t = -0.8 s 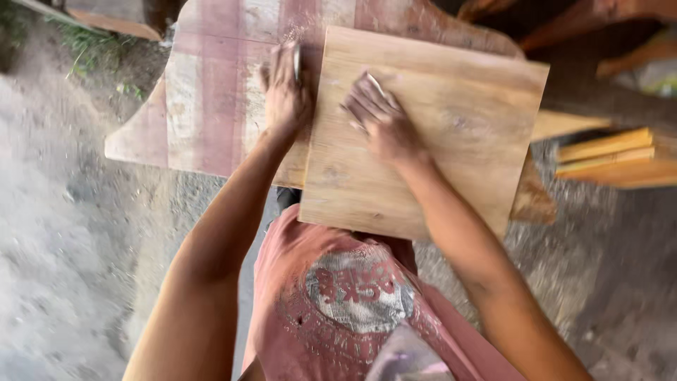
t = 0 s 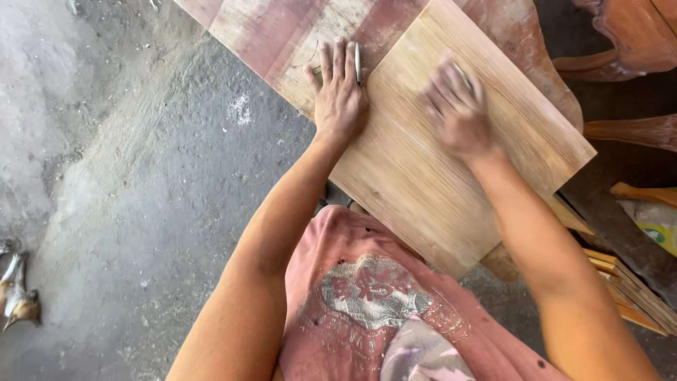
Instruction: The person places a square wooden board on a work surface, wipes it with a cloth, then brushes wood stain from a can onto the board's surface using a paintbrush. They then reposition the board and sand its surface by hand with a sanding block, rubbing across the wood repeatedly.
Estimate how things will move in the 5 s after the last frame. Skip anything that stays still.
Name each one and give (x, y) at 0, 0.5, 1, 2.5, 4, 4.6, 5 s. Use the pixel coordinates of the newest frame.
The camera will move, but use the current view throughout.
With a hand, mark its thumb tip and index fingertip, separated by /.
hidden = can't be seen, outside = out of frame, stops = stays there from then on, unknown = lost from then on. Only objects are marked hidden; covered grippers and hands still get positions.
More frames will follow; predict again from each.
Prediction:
small folded sandpaper piece: (455, 78) (424, 25) (438, 56) (469, 56) (450, 71) (511, 186) (473, 79)
left hand: (362, 74)/(348, 44) (357, 84)/(350, 41) stops
right hand: (424, 94)/(420, 74) (415, 72)/(409, 53) (419, 79)/(410, 58) (443, 77)/(434, 49) (418, 97)/(411, 68) (477, 179)/(480, 156) (450, 91)/(454, 65)

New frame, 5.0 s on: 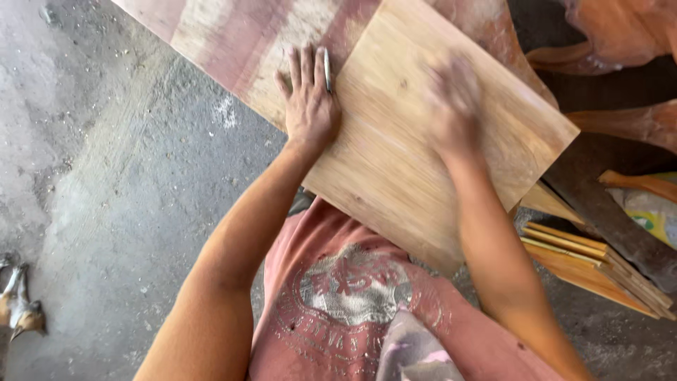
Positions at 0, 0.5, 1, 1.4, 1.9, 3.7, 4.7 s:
square wooden board: (432, 129) (432, 129) (432, 129) (432, 129) (432, 129) (425, 136) (422, 144)
flat gray sanding block: (326, 71) (329, 66) (276, 74) (216, 99) (290, 192) (343, 110) (422, 46)
small folded sandpaper piece: (453, 74) (449, 36) (512, 244) (534, 240) hidden hidden hidden
left hand: (331, 87)/(317, 48) (330, 88)/(320, 46) (296, 81)/(274, 53) (222, 96)/(223, 84) (301, 191)/(303, 176) (378, 143)/(389, 118) (434, 87)/(444, 55)
right hand: (430, 88)/(432, 60) (435, 41)/(427, 40) (506, 246)/(509, 253) (532, 243)/(533, 260) (676, 115)/outside (512, 123)/(526, 98) (532, 146)/(542, 118)

